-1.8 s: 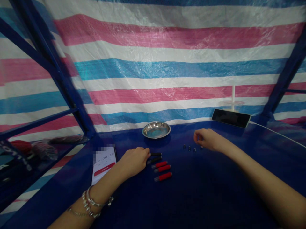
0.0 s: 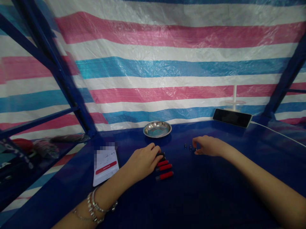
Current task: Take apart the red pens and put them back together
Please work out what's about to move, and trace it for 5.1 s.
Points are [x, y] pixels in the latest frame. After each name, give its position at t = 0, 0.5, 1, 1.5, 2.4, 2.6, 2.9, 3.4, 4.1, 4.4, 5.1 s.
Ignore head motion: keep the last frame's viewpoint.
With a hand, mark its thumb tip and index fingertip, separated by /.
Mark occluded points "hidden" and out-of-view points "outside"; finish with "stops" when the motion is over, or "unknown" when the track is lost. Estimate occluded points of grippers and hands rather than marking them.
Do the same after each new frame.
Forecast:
red pen: [165, 176] [165, 176] [164, 174] [167, 155] [166, 153] [166, 152] [166, 153] [165, 153] [166, 154] [166, 154] [161, 151]
small silver pen tip: [196, 150] [195, 150] [183, 149] [175, 150] [175, 147] [175, 148] [175, 148] hidden hidden hidden [170, 148]
left hand: [162, 157]/[161, 155] [170, 186]/[168, 177] [160, 178]/[158, 179] [160, 160]/[159, 162] [159, 157]/[158, 160] [159, 157]/[158, 160] [159, 157]/[159, 160] [159, 158]/[158, 160] [159, 158]/[158, 160] [159, 157]/[158, 159] [156, 155]/[154, 155]
right hand: [197, 152]/[195, 148] [198, 150]/[196, 148] [186, 151]/[183, 151] [174, 153]/[173, 151] [174, 150]/[174, 147] [174, 152]/[175, 148] [173, 151]/[175, 150] [174, 151]/[176, 155] [174, 152]/[178, 158] [174, 152]/[177, 158] [176, 152]/[176, 153]

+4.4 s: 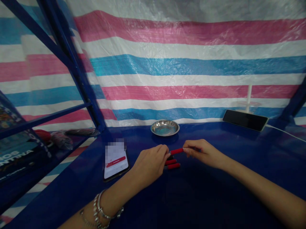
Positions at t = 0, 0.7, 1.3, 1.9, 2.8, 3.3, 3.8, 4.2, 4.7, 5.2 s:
red pen: [175, 151] [171, 149] [173, 149] [165, 147] [167, 154] stops
small silver pen tip: hidden [179, 146] [181, 147] [172, 144] [173, 152] stops
left hand: [168, 154]/[167, 157] [165, 152]/[163, 152] [165, 151]/[164, 152] [159, 147]/[157, 149] [159, 152]/[160, 150] [150, 153]/[163, 148] [151, 152]/[156, 159] [155, 153]/[161, 158] [170, 159]/[163, 165] [168, 174]/[164, 172]
right hand: [184, 150]/[186, 156] [186, 151]/[185, 152] [185, 154]/[183, 153] [189, 151]/[189, 153] [190, 153]/[189, 155] [190, 152]/[190, 154] [190, 152]/[190, 154] [191, 148]/[191, 150] [198, 145]/[200, 144] [200, 149]/[200, 149]

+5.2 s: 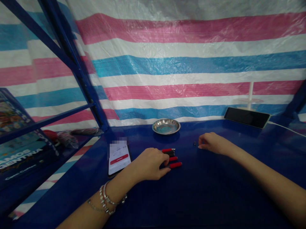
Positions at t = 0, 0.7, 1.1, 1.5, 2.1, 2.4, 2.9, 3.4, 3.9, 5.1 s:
red pen: [175, 165] [175, 151] [175, 152] [175, 153] [175, 152] [175, 151] [175, 152] [172, 147] [164, 149] [166, 145]
small silver pen tip: [194, 146] [183, 148] [183, 148] [183, 150] [183, 149] [183, 148] [181, 146] [180, 144] [171, 147] [172, 145]
small silver pen tip: [195, 144] [195, 144] [195, 144] [195, 144] [195, 144] [195, 144] [195, 144] [195, 144] [195, 144] [182, 152]
left hand: [169, 170]/[165, 168] [170, 157]/[168, 158] [170, 157]/[167, 158] [169, 158]/[166, 159] [170, 157]/[167, 158] [170, 157]/[167, 158] [169, 156]/[167, 157] [166, 151]/[164, 151] [157, 149]/[157, 150] [168, 161]/[165, 161]
right hand: [200, 146]/[201, 146] [185, 148]/[184, 147] [183, 152]/[183, 149] [183, 153]/[183, 151] [182, 150]/[183, 151] [183, 151]/[184, 152] [183, 151]/[186, 157] [183, 150]/[184, 151] [195, 142]/[194, 140] [184, 153]/[183, 151]

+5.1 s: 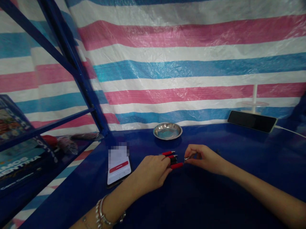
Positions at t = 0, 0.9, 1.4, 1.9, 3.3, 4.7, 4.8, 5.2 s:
red pen: [176, 165] [177, 162] [176, 160] [177, 160] [166, 153] [167, 151] stops
small silver pen tip: [186, 160] [186, 160] [185, 159] [185, 158] [174, 152] [173, 149] stops
small silver pen tip: [219, 152] [219, 152] [219, 152] [219, 152] [219, 152] [196, 157] [195, 158] [189, 161]
left hand: [171, 170]/[168, 169] [171, 165]/[168, 164] [171, 164]/[168, 163] [171, 164]/[169, 162] [158, 152]/[157, 153] [170, 170]/[167, 165] [169, 171]/[164, 167] [170, 168]/[167, 167]
right hand: [187, 161]/[187, 159] [185, 163]/[185, 162] [185, 160]/[186, 159] [185, 158]/[188, 165] [213, 149]/[221, 148] [197, 158]/[197, 158] [196, 159]/[195, 158] [189, 164]/[190, 159]

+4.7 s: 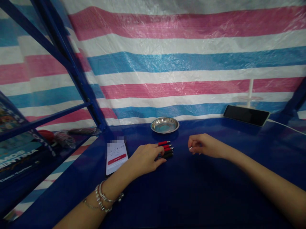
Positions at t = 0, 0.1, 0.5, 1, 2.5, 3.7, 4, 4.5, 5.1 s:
black pen: [168, 156] [167, 156] [170, 154] [173, 155] [173, 157] [161, 141] [160, 142] [163, 143] [163, 143]
small silver pen tip: [190, 148] [189, 149] [183, 152] [181, 153] hidden [167, 138] [165, 141] [168, 142] [168, 142]
small silver pen tip: hidden hidden hidden [211, 144] [211, 144] [211, 144] [211, 144] [211, 144] [205, 148]
left hand: [165, 161]/[162, 157] [165, 162]/[160, 158] [165, 159]/[163, 159] [168, 160]/[166, 159] [169, 156]/[168, 156] [158, 146]/[154, 146] [154, 144]/[153, 143] [156, 144]/[159, 143] [164, 149]/[162, 151]
right hand: [192, 150]/[191, 150] [190, 150]/[190, 150] [184, 155]/[185, 151] [181, 157]/[181, 154] [180, 152]/[184, 159] [189, 140]/[190, 141] [202, 138]/[204, 137] [205, 143]/[206, 143] [207, 148]/[207, 148]

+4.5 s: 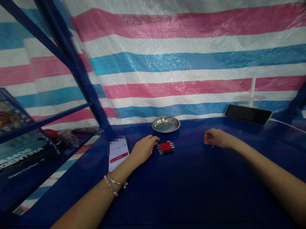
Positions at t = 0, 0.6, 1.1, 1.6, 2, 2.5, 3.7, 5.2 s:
black pen: [167, 152] [167, 152] [168, 152] [168, 153] [174, 151] stops
small silver pen tip: [212, 146] [206, 147] [196, 147] [185, 147] [181, 147] [182, 147] [181, 147] hidden
left hand: [157, 143]/[160, 142] [165, 147]/[163, 150] [165, 155]/[164, 151] [164, 156]/[161, 154] [168, 156]/[166, 155] stops
right hand: [206, 142]/[207, 142] [208, 147]/[208, 147] [204, 141]/[202, 142] [185, 150]/[184, 147] [182, 151]/[182, 149] [182, 153]/[182, 149] [181, 150]/[181, 151] [182, 149]/[182, 151]

